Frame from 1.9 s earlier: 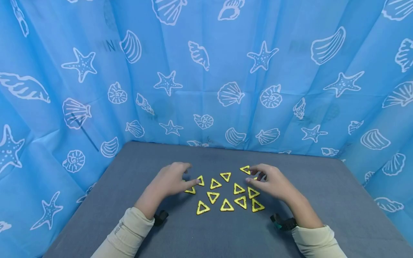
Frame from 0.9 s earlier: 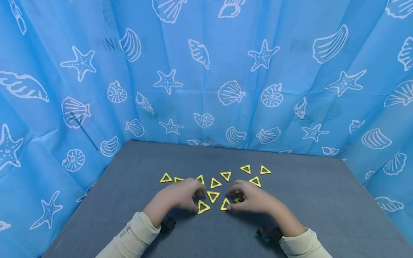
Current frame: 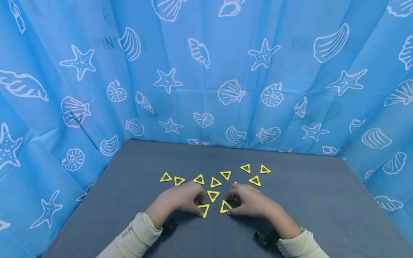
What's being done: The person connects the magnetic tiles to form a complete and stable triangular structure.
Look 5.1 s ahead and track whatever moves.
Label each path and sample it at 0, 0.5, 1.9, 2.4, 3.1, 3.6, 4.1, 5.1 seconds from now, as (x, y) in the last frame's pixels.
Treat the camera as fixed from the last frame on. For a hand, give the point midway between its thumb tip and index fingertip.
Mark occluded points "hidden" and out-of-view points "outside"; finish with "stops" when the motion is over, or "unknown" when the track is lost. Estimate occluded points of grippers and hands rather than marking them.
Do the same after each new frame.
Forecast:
yellow and red triangular magnetic tile: (205, 210) (209, 212) (211, 213) (214, 214) (214, 213) stops
yellow and red triangular magnetic tile: (213, 195) (213, 195) (213, 195) (213, 196) (205, 200) (205, 202) (208, 203) (212, 206)
left hand: (208, 212) (212, 214) (217, 207) (219, 198) (208, 204) (209, 202) (212, 201) (216, 206)

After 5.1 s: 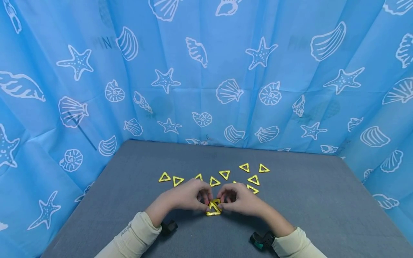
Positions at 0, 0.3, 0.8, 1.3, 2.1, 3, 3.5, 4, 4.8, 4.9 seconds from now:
yellow and red triangular magnetic tile: hidden hidden hidden hidden (240, 200) (241, 201) (235, 204) (226, 207) (223, 206) (221, 206)
right hand: (223, 203) (222, 205) (221, 207) (222, 208) (240, 197) (248, 202) (242, 204) (233, 207) (228, 205) (226, 205)

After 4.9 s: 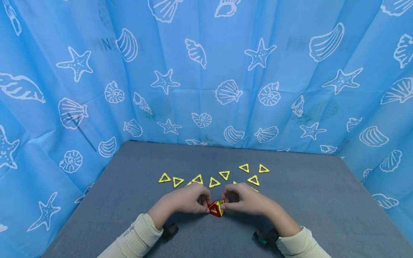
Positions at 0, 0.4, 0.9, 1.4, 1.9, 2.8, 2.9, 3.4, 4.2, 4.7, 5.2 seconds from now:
yellow and red triangular magnetic tile: (214, 183) (214, 183) (214, 183) (214, 183) (214, 183) (214, 183) (214, 183) (214, 183) (215, 189) (216, 191) (219, 193)
left hand: (214, 210) (214, 210) (213, 210) (214, 210) (213, 210) (208, 198) (209, 196) (217, 186) (217, 189) (217, 192) (221, 194)
right hand: (226, 205) (222, 204) (222, 205) (221, 205) (222, 204) (243, 189) (243, 189) (241, 189) (241, 190) (240, 190) (237, 190)

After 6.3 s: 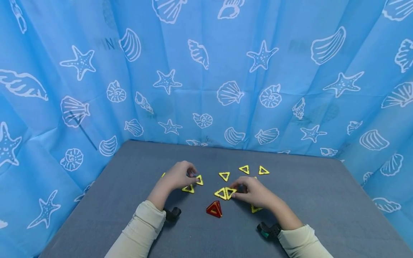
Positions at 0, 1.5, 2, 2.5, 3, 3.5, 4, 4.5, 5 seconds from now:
yellow and red triangular magnetic tile: (199, 180) (205, 182) (212, 185) (216, 188) (218, 189) stops
left hand: (202, 178) (210, 183) (217, 185) (221, 187) (222, 188) (224, 190) stops
right hand: (235, 192) (234, 192) (234, 192) (233, 191) (232, 189) (231, 190) (234, 190) (249, 191) (256, 196)

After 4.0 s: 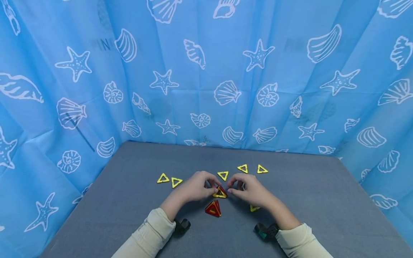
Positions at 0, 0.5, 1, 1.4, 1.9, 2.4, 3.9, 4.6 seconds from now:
yellow and red triangular magnetic tile: hidden (247, 193) (248, 193) (244, 191) (236, 192) (229, 193) (225, 192) (225, 193)
left hand: (223, 189) (223, 188) (223, 191) (221, 190) (220, 190) (221, 191) (222, 193) (216, 186)
right hand: (232, 190) (247, 190) (254, 195) (250, 194) (243, 194) (237, 193) (229, 191) (235, 189)

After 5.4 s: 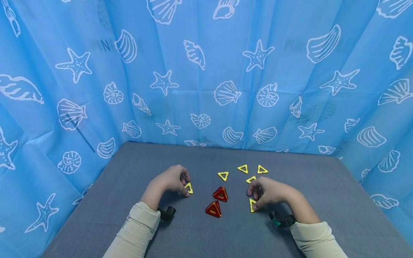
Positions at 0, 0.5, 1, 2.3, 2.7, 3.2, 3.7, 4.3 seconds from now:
yellow and red triangular magnetic tile: (188, 188) (190, 187) (196, 185) (204, 184) (205, 184) stops
yellow and red triangular magnetic tile: (253, 206) (250, 200) (243, 191) (231, 180) (218, 178) (216, 181) stops
left hand: (193, 189) (195, 189) (201, 185) (209, 184) (209, 184) (210, 184) (207, 183) (183, 175)
right hand: (255, 203) (254, 201) (246, 193) (234, 181) (221, 178) stops

